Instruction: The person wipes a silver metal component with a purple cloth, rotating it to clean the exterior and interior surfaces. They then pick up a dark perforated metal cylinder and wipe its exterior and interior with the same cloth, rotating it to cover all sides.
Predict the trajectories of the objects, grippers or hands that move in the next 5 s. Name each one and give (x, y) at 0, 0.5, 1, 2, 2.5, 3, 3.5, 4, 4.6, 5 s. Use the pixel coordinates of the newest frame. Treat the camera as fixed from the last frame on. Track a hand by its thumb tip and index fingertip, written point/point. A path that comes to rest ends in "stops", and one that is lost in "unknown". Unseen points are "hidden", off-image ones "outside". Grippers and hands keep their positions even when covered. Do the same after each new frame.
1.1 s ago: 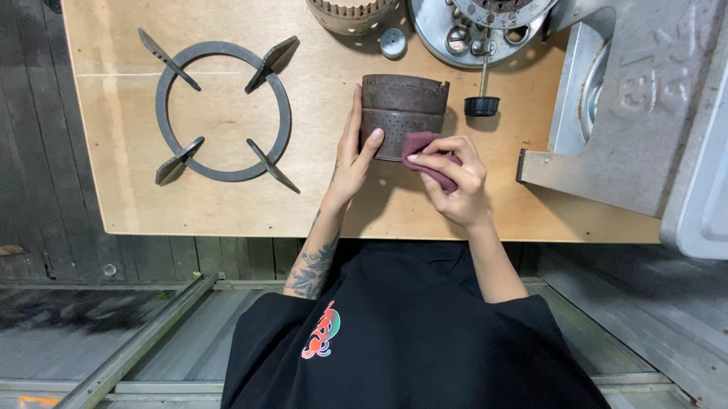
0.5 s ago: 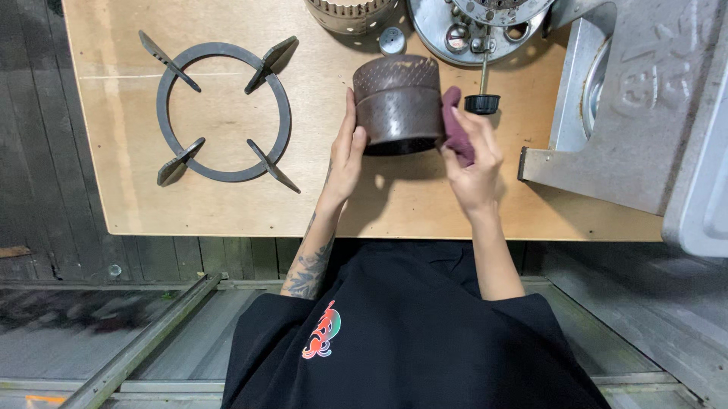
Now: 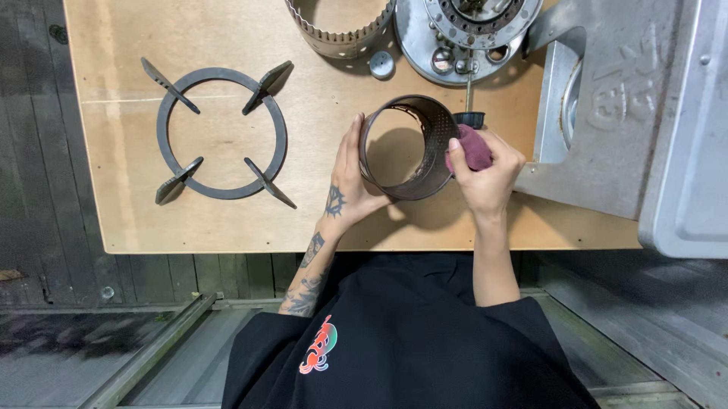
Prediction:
dark perforated metal cylinder: (408, 148) (401, 142) (401, 150) (401, 153) (403, 146) (402, 152) (397, 158) stops
purple cloth: (470, 149) (486, 132) (439, 130) (434, 117) (389, 172) (378, 125) (402, 120) (366, 142) (360, 144) (375, 132)
left hand: (410, 197)/(359, 116) (403, 186)/(363, 120) (410, 204)/(357, 113) (407, 205)/(354, 115) (380, 166)/(374, 146) (374, 154)/(378, 125) (396, 120)/(403, 104) (363, 140)/(357, 124) (361, 144)/(354, 137) (373, 124)/(371, 115)
right hand: (455, 140)/(465, 130) (500, 128)/(492, 120) (435, 150)/(437, 106) (444, 141)/(431, 108) (408, 183)/(423, 142) (380, 206)/(426, 116) (383, 203)/(419, 118) (379, 198)/(425, 113) (381, 201)/(422, 117) (379, 197)/(421, 117)

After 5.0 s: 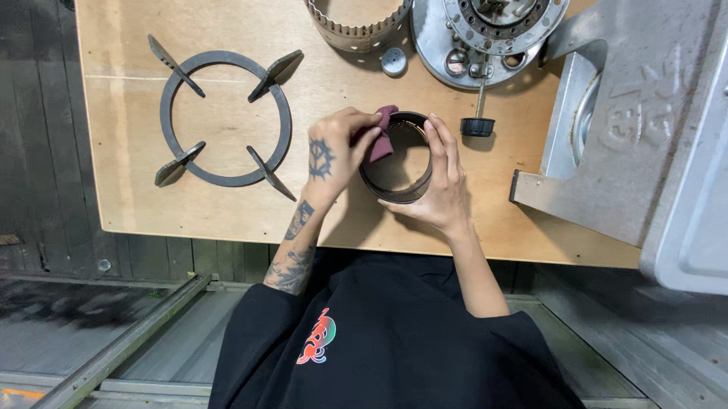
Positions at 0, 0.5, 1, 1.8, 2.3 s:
purple cloth: (381, 134) (370, 180) (392, 177) (431, 135) (468, 186)
left hand: (379, 126)/(378, 117) (370, 165)/(352, 172) (373, 188)/(363, 180) (384, 120)/(390, 112) (392, 123)/(387, 100)
right hand: (381, 199)/(429, 122) (384, 199)/(432, 121) (417, 209)/(463, 130) (425, 141)/(429, 106) (456, 184)/(480, 156)

